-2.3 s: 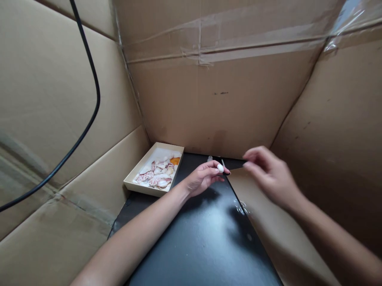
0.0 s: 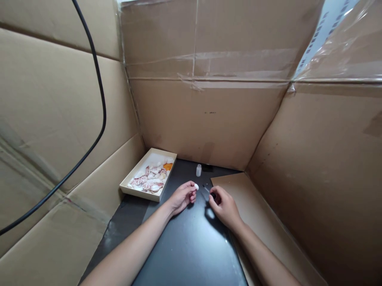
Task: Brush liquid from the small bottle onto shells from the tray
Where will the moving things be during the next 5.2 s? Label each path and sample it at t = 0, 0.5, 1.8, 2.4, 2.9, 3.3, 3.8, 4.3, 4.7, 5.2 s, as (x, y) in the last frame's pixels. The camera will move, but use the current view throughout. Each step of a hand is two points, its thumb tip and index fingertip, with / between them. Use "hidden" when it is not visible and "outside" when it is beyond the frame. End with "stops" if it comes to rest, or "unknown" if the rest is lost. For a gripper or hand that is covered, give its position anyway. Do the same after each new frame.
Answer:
right hand: (210, 197)/(210, 197) (211, 196)/(209, 196) (212, 198)/(209, 195) (212, 198)/(208, 194) (209, 199)/(205, 195) (209, 194)/(205, 191) (210, 194)/(206, 191) stops

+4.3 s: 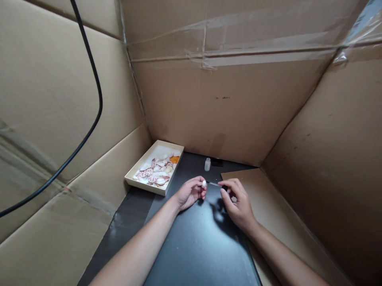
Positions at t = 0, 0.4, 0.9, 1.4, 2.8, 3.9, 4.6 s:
left hand: (204, 185)/(203, 184) (206, 186)/(205, 185) (207, 184)/(204, 183) (206, 185)/(205, 183) (171, 159)/(170, 165) (159, 175)/(166, 170) (148, 176)/(157, 170)
right hand: (221, 190)/(217, 186) (221, 190)/(219, 184) (221, 190)/(219, 186) (221, 192)/(218, 187) (224, 185)/(225, 183) stops

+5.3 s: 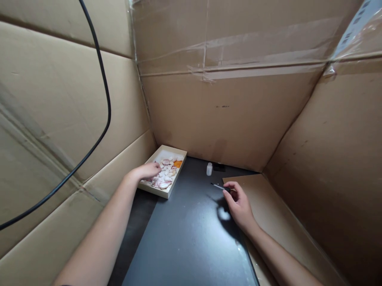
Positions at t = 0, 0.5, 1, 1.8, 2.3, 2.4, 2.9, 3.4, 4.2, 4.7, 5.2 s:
left hand: (160, 171)/(160, 173) (151, 183)/(162, 174) (155, 175)/(164, 169) (162, 175)/(167, 172) (167, 181)/(169, 175) (166, 178)/(169, 175) (164, 172)/(168, 172) (165, 167)/(170, 166) (167, 167)/(169, 168) (160, 168)/(168, 163) (156, 168)/(162, 160)

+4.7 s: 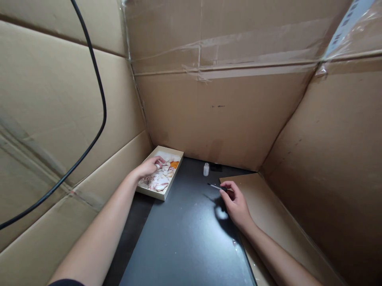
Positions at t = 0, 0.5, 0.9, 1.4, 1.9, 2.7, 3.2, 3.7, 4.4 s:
left hand: (156, 169)/(165, 164) (152, 169)/(158, 161) (159, 175)/(161, 168) (160, 168)/(161, 168) (157, 168)/(158, 169) (156, 171)/(160, 167) (162, 170)/(162, 173) (159, 170)/(159, 173) (179, 162)/(178, 165)

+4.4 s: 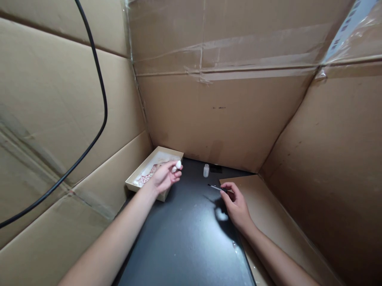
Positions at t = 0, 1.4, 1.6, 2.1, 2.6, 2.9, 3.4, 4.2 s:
elongated white shell: (177, 165) (204, 183) stops
left hand: (179, 163)/(178, 166) (206, 181)/(201, 185) stops

